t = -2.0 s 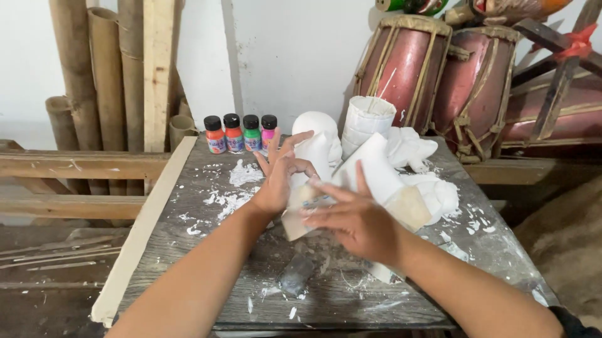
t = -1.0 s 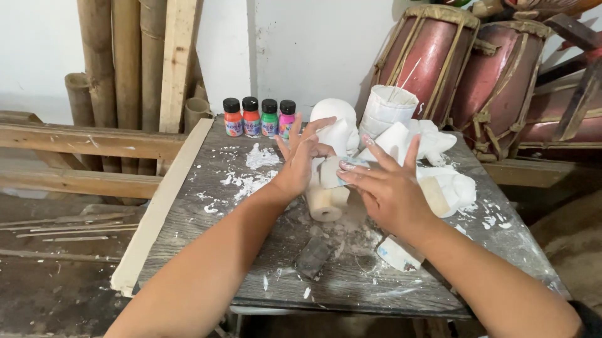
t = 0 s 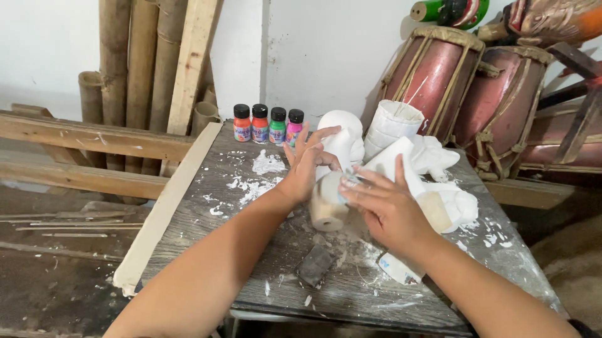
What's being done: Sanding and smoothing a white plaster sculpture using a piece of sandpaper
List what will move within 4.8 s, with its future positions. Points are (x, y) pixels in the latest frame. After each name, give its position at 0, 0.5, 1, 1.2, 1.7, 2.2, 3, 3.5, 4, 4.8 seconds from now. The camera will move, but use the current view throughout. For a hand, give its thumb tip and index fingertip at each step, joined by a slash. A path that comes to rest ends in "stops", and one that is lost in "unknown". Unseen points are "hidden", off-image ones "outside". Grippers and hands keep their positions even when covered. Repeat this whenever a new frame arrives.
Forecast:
sandpaper piece with pale printed back: (337, 186) (334, 188) (325, 208) (328, 199) (340, 185) (327, 203) (324, 213) (339, 190) (331, 203) (324, 215)
left hand: (321, 143)/(350, 148) (323, 145)/(349, 167) (321, 145)/(351, 171) (319, 145)/(351, 170) (320, 144)/(350, 148) (319, 142)/(347, 167) (322, 146)/(346, 176) (327, 147)/(347, 174) (321, 148)/(342, 178) (319, 147)/(341, 179)
right hand: (354, 205)/(339, 200) (354, 200)/(340, 191) (341, 217)/(321, 221) (348, 211)/(326, 216) (355, 198)/(343, 196) (343, 211)/(328, 214) (337, 224)/(324, 223) (352, 205)/(340, 206) (353, 219)/(333, 212) (347, 224)/(325, 225)

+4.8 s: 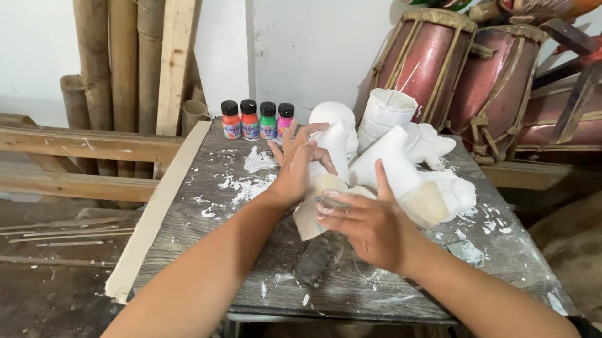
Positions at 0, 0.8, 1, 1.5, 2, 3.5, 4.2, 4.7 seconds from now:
sandpaper piece with pale printed back: (317, 214) (322, 206) (317, 221) (364, 169) (372, 167) (349, 196) (351, 187) (352, 184)
left hand: (310, 144)/(334, 176) (311, 144)/(336, 171) (313, 145)/(340, 171) (313, 139)/(336, 154) (355, 231)/(347, 146) (340, 235)/(346, 173) (344, 221)/(345, 178) (342, 220)/(343, 177)
right hand: (341, 222)/(318, 224) (348, 216)/(324, 215) (348, 215)/(323, 225) (372, 171)/(368, 150) (384, 160)/(372, 153) (336, 224)/(350, 195) (348, 202)/(360, 215) (346, 193)/(359, 207)

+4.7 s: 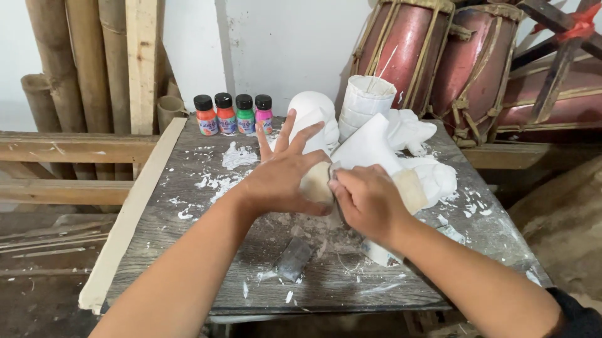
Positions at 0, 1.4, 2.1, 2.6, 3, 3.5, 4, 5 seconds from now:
sandpaper piece with pale printed back: (335, 175) (327, 178) (341, 157) (321, 170) (329, 179) (332, 181) (333, 182) (349, 165)
left hand: (326, 213)/(326, 168) (326, 217)/(327, 171) (324, 216)/(327, 165) (313, 235)/(330, 145) (312, 232)/(330, 157) (313, 230)/(330, 161) (316, 228)/(331, 162) (319, 223)/(329, 161)
right hand: (329, 185)/(343, 198) (331, 197)/(340, 207) (349, 161)/(357, 169) (323, 191)/(313, 179) (323, 206)/(306, 201) (325, 206)/(306, 201) (341, 204)/(316, 197) (353, 179)/(331, 168)

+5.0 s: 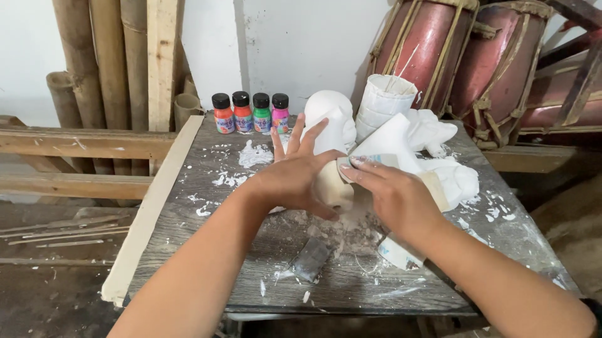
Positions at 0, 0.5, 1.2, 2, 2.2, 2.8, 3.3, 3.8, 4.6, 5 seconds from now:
sandpaper piece with pale printed back: (365, 164) (352, 165) (350, 174) (348, 163) (343, 157) (343, 159) (377, 150) (355, 169) (357, 170) (349, 186)
left hand: (333, 222)/(344, 160) (333, 227)/(347, 146) (328, 224)/(344, 144) (336, 230)/(332, 133) (337, 234)/(335, 132) (335, 232)/(333, 131) (332, 228)/(334, 131) stops
right hand: (369, 179)/(346, 167) (361, 174)/(337, 168) (347, 194)/(329, 188) (358, 174)/(337, 165) (360, 168)/(341, 158) (345, 178)/(329, 170) (377, 163)/(355, 154) (348, 185)/(336, 171) (367, 189)/(348, 173) (356, 206)/(339, 189)

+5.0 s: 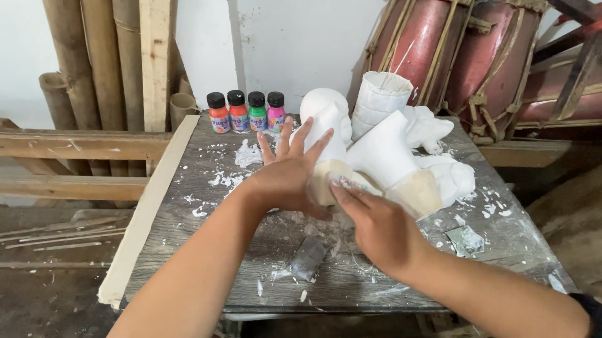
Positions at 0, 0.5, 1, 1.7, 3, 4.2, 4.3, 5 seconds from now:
white sculpture with bare cream neck: (329, 154) (327, 155) (327, 154) (328, 154) (331, 153) (325, 141) (323, 140) (330, 142)
sandpaper piece with pale printed back: (346, 184) (344, 173) (346, 176) (346, 173) (375, 153) (362, 142) stops
left hand: (329, 225)/(330, 130) (329, 225)/(329, 130) (329, 225)/(329, 130) (329, 226)/(330, 130) (340, 212)/(350, 154) (352, 174)/(325, 107) (351, 174)/(324, 108) (359, 191)/(322, 108)
right hand: (353, 205)/(335, 188) (352, 181)/(340, 170) (369, 192)/(343, 174) (368, 187)/(343, 174) (380, 153)/(375, 145) (375, 156)/(350, 146) (373, 165)/(349, 159) (383, 174)/(354, 151)

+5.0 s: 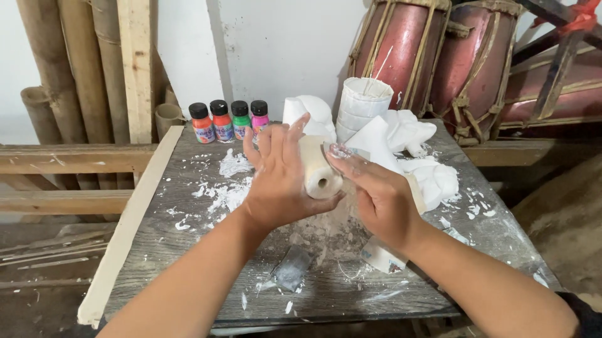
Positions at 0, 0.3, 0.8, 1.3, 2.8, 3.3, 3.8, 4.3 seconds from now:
right hand: (365, 181)/(335, 158) (360, 174)/(334, 158) (370, 171)/(340, 149) (359, 167)/(334, 150) (369, 169)/(338, 140) (355, 173)/(332, 157) (371, 171)/(342, 143) (360, 174)/(337, 152)

